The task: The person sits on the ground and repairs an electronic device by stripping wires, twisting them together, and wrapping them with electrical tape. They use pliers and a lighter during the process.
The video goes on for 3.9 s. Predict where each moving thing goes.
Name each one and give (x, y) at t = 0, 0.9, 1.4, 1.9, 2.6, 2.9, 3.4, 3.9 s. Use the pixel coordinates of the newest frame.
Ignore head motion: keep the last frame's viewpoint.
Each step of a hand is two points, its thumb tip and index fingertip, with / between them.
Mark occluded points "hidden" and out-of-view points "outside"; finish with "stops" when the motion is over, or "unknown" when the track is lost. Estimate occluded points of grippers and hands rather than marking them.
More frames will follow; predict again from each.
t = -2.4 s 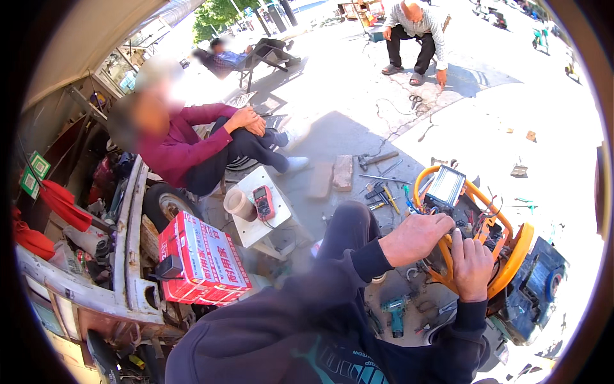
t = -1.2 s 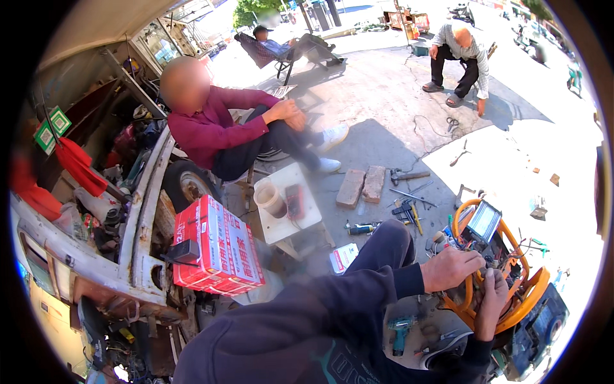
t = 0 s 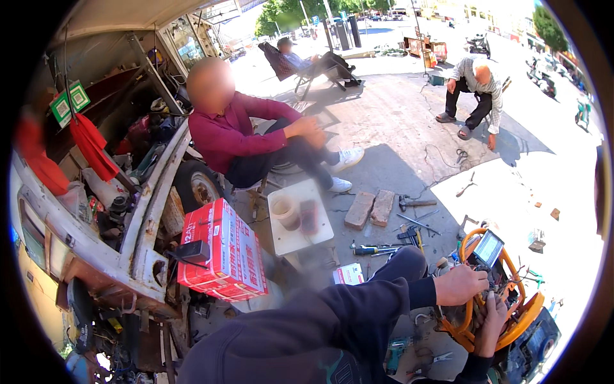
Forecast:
thin wires with small white connector: (487, 292) (477, 299) (497, 281) (489, 284) (489, 276) (495, 278) (494, 284) (494, 283)
left hand: (472, 291)/(478, 286) (467, 300)/(467, 296) (487, 281)/(488, 276) (485, 272)/(484, 267) (483, 277)/(484, 272) (483, 276)/(486, 271) stops
right hand: (491, 295)/(484, 299) (478, 306)/(480, 303) (513, 287)/(515, 271) (498, 285)/(497, 280) (497, 276)/(494, 275) (501, 282)/(494, 279) (501, 288)/(491, 288) (501, 287)/(493, 293)

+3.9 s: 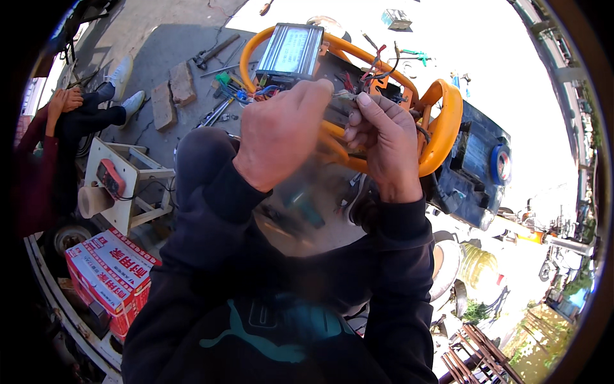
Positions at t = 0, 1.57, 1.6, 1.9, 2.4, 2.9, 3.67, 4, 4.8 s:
thin wires with small white connector: (345, 95) (340, 94) (341, 93) (339, 94) (338, 94) (336, 94) (332, 91) (316, 87) (315, 92)
left hand: (317, 101)/(323, 90) (319, 107)/(329, 98) (320, 106)/(330, 97) (321, 105)/(329, 97) (323, 103)/(330, 96) (323, 101)/(328, 91) (321, 94)/(319, 87) (303, 90)/(308, 89) (303, 98)/(303, 92)
right hand: (363, 95)/(354, 109) (349, 90)/(342, 97) (349, 90)/(342, 96) (347, 90)/(342, 97) (346, 93)/(336, 96) (348, 97)/(336, 94) (337, 98)/(332, 89) (325, 92)/(314, 82) (319, 102)/(314, 92)

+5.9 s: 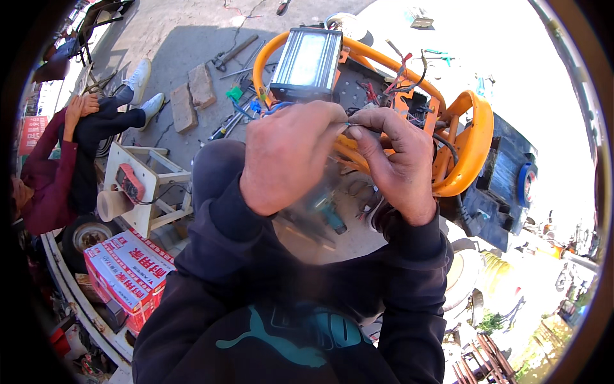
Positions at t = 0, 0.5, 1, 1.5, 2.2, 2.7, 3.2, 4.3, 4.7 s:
large pliers with dark green handles: (306, 231) (306, 231) (306, 231) (306, 231) (306, 231) (306, 231) (306, 231) (341, 257) (368, 276)
left hand: (335, 124)/(337, 117) (334, 122)/(340, 114) (331, 131)/(341, 109) (335, 128)/(341, 111) (338, 99)/(341, 103) (344, 125)/(348, 111) (342, 113)/(343, 110) (359, 129)/(356, 119) (376, 118)/(373, 107)
right hand: (357, 131)/(358, 121) (363, 135)/(357, 122) (366, 130)/(363, 120) (363, 127)/(363, 116) (372, 97)/(355, 99) (358, 115)/(359, 116) (326, 187)/(331, 193) (310, 225)/(321, 217) (363, 301)/(359, 277)

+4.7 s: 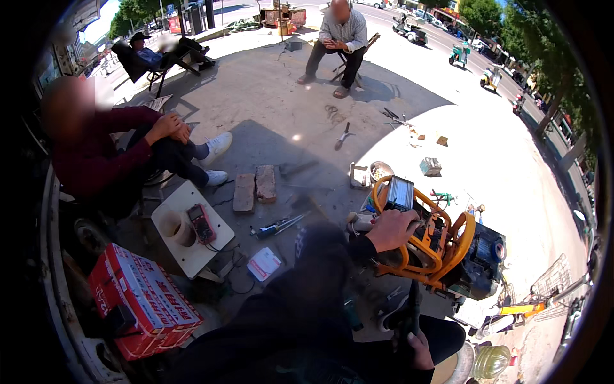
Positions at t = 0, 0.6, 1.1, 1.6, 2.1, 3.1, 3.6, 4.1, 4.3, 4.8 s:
large pliers with dark green handles: (411, 315) (412, 277) (409, 248) (449, 255) (409, 244) (413, 237) stops
right hand: (407, 334)/(398, 326) (390, 295)/(404, 276) (393, 266)/(412, 250) (426, 269)/(436, 261) (402, 259)/(399, 252) (402, 262)/(409, 246) (402, 265)/(406, 250) stops

